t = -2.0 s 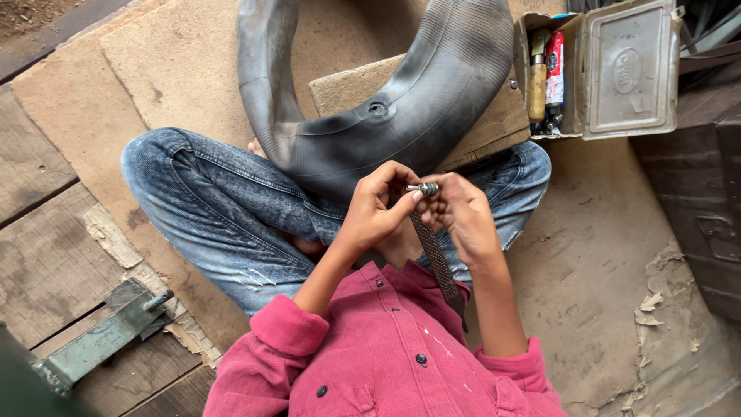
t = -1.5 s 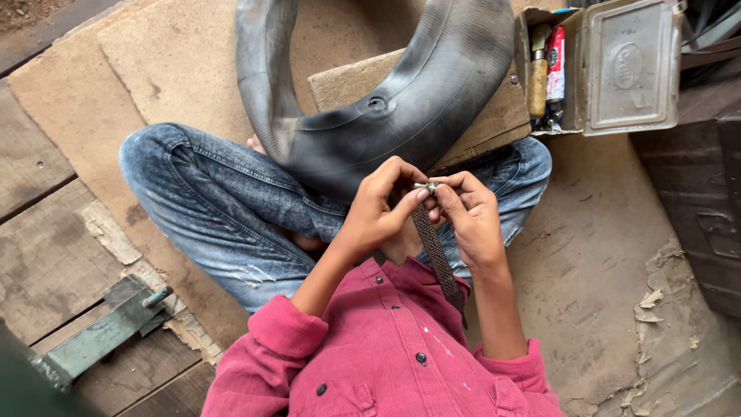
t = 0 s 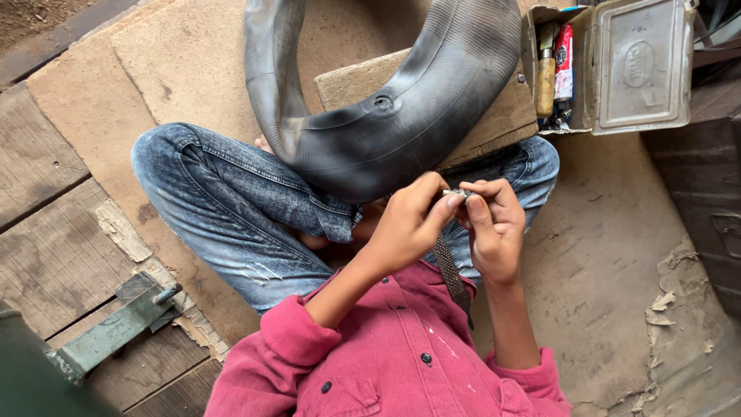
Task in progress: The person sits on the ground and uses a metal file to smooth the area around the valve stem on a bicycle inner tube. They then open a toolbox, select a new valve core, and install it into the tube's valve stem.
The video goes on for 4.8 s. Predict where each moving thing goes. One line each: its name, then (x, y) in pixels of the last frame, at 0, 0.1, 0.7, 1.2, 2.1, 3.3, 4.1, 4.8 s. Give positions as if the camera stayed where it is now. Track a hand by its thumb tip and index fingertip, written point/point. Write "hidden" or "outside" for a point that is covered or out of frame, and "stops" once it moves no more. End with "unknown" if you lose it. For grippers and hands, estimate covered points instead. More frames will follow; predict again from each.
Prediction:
small metal valve stem: (456, 193) (456, 194) (461, 197) (449, 197) (446, 203) (449, 247) (449, 240) (449, 235)
left hand: (453, 200)/(444, 203) (451, 199)/(444, 194) (450, 205)/(452, 203) (442, 210)/(446, 188) (443, 200)/(431, 211) (427, 251)/(439, 231) (431, 254)/(441, 236) (440, 242)/(438, 235)
right hand: (472, 197)/(467, 190) (466, 198)/(462, 193) (465, 209)/(468, 197) (456, 205)/(451, 200) (454, 207)/(448, 193) (451, 257)/(454, 242) (449, 251)/(443, 243) (446, 244)/(458, 232)

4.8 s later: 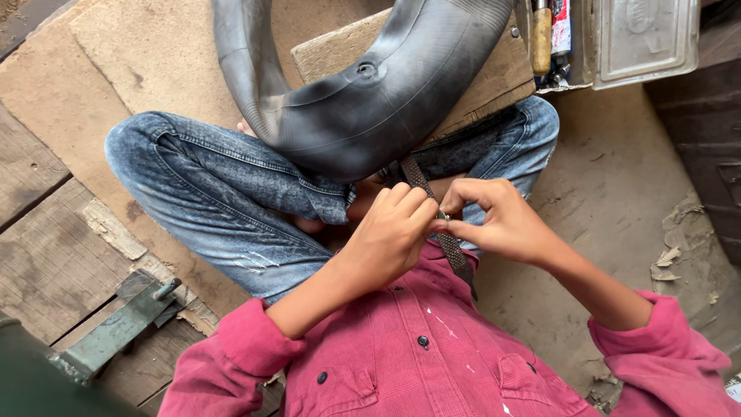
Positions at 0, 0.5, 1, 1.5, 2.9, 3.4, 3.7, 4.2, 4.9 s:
small metal valve stem: (442, 217) (434, 209) (433, 194) (415, 176) (423, 211) (413, 190) (414, 189) (429, 186) (479, 119)
left hand: (432, 225)/(430, 218) (428, 211)/(424, 206) (424, 207)/(422, 195) (410, 185)/(410, 173) (419, 217)/(426, 203) (425, 195)/(406, 194) (425, 193)/(408, 188) (437, 193)/(417, 181) (471, 124)/(471, 114)
right hand: (440, 226)/(452, 212) (441, 214)/(445, 209) (440, 206)/(441, 201) (436, 181)/(430, 177) (440, 220)/(421, 229) (419, 205)/(424, 203) (419, 198)/(418, 186) (419, 185)/(430, 185) (488, 123)/(487, 112)

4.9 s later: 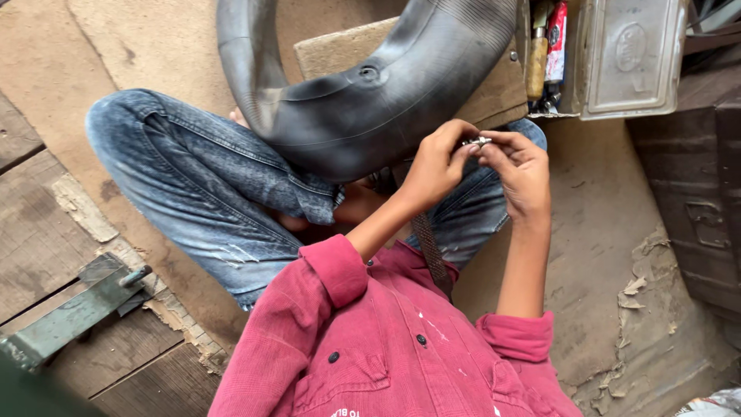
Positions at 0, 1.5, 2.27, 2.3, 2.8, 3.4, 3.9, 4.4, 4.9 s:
small metal valve stem: (478, 141) (470, 134) (471, 135) (470, 133) (472, 135) (474, 129) (470, 128) (472, 125) (475, 121)
left hand: (471, 145)/(473, 136) (460, 127)/(460, 131) (461, 127)/(460, 134) (462, 127)/(460, 134) (464, 126)/(461, 133) (460, 121)/(458, 129) (458, 117)/(456, 127) (461, 114)/(459, 124) (462, 112)/(460, 123)
right hand: (486, 146)/(486, 136) (498, 174)/(481, 152) (474, 137)/(477, 135) (475, 139)/(479, 131) (478, 129)/(474, 123) (473, 135)/(477, 123) (469, 141)/(484, 118) (478, 127)/(484, 120) (477, 129)/(473, 115)

